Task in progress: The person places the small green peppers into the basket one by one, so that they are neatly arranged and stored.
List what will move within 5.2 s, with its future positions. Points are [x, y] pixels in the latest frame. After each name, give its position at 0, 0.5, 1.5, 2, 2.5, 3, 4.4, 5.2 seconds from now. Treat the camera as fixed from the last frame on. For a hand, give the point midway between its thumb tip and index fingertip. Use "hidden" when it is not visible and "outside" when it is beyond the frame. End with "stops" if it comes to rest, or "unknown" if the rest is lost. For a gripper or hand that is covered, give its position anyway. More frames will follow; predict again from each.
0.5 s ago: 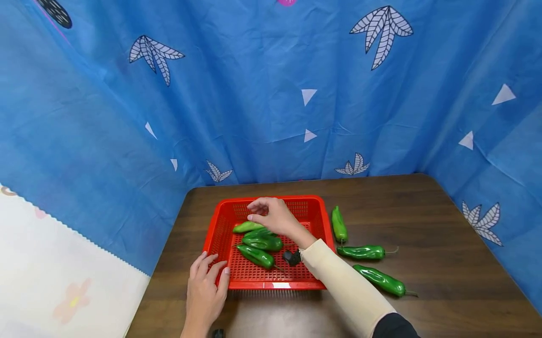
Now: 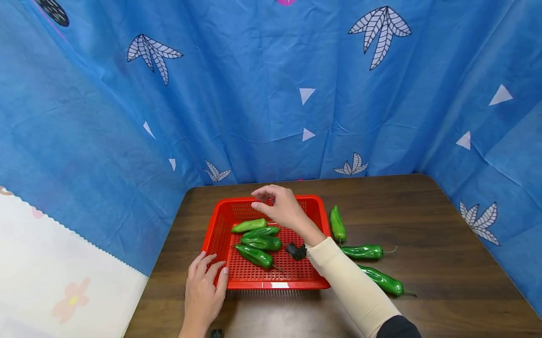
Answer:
glossy green pepper: [383, 281] [383, 281] [383, 281] [383, 281] [383, 281] [383, 281] [374, 275] [376, 272]
right hand: [251, 202] [277, 184] [342, 191] [368, 214] [383, 240] [385, 262] [385, 284] [387, 281]

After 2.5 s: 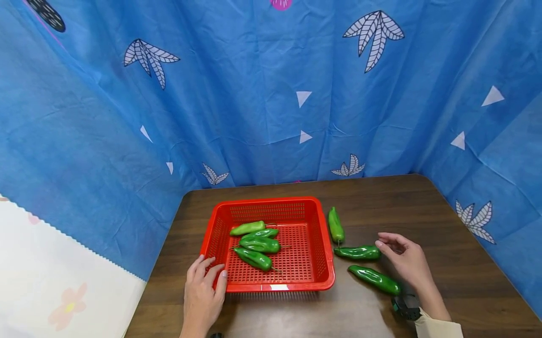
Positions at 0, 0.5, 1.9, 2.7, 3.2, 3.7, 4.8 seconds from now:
glossy green pepper: [375, 279] [375, 279] [371, 274] [371, 270] [374, 259] [372, 239] [346, 200]
right hand: [380, 241] [383, 262] [383, 284] [385, 281] [387, 269] [387, 250] [355, 209]

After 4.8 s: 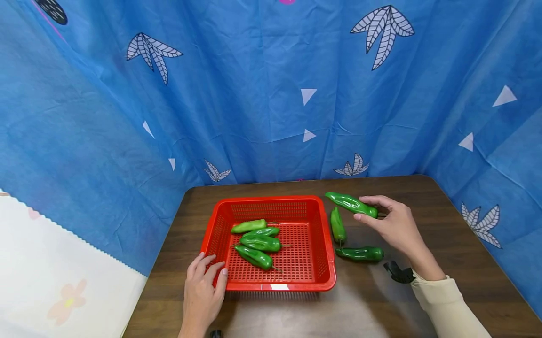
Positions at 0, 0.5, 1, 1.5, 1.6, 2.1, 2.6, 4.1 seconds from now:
glossy green pepper: [352, 204] [325, 198] [294, 199] [266, 200] [263, 202] [254, 208] [251, 216] [254, 224]
right hand: [359, 210] [331, 203] [299, 203] [271, 204] [267, 206] [257, 213] [254, 220] [255, 226]

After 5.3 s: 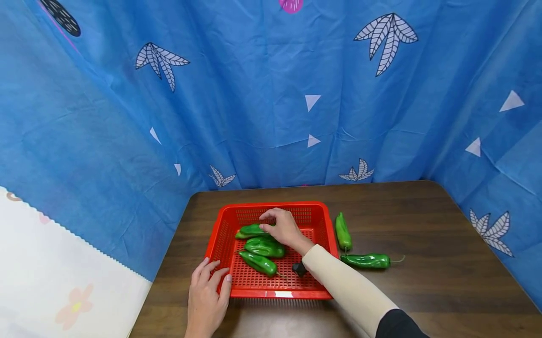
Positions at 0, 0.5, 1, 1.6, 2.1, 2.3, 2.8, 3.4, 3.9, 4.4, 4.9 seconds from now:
right hand: [258, 225] [259, 216] [268, 200] [294, 189] [317, 189] [324, 189] [351, 191] [386, 204] [397, 223] [394, 234] [386, 243]

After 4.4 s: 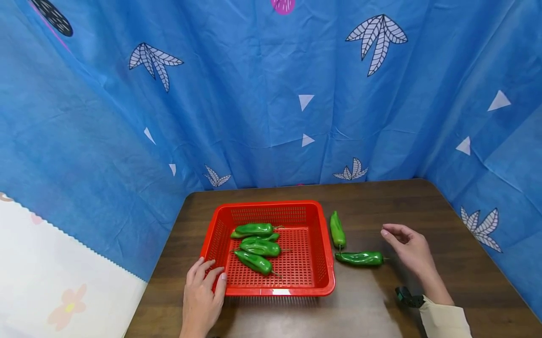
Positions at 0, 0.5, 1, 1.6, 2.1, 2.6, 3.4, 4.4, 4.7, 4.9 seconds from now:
slender dark green pepper: [362, 258] [362, 258] [359, 256] [358, 254] [357, 253] [358, 253] [364, 253] [374, 249] [374, 241] [372, 235]
right hand: [386, 231] [379, 240] [370, 250] [365, 256] [363, 258] [364, 258] [368, 258] [382, 251] [382, 241] [381, 236]

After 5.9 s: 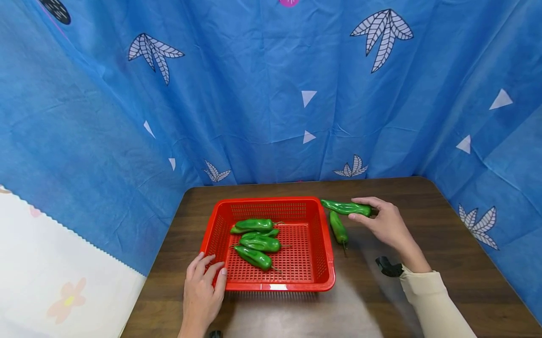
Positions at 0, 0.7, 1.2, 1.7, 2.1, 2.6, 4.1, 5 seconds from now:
slender dark green pepper: [347, 207] [313, 203] [283, 203] [262, 213] [257, 219] [252, 224] [256, 235] [257, 242]
right hand: [352, 210] [318, 205] [287, 204] [266, 216] [260, 221] [254, 226] [257, 233] [257, 231]

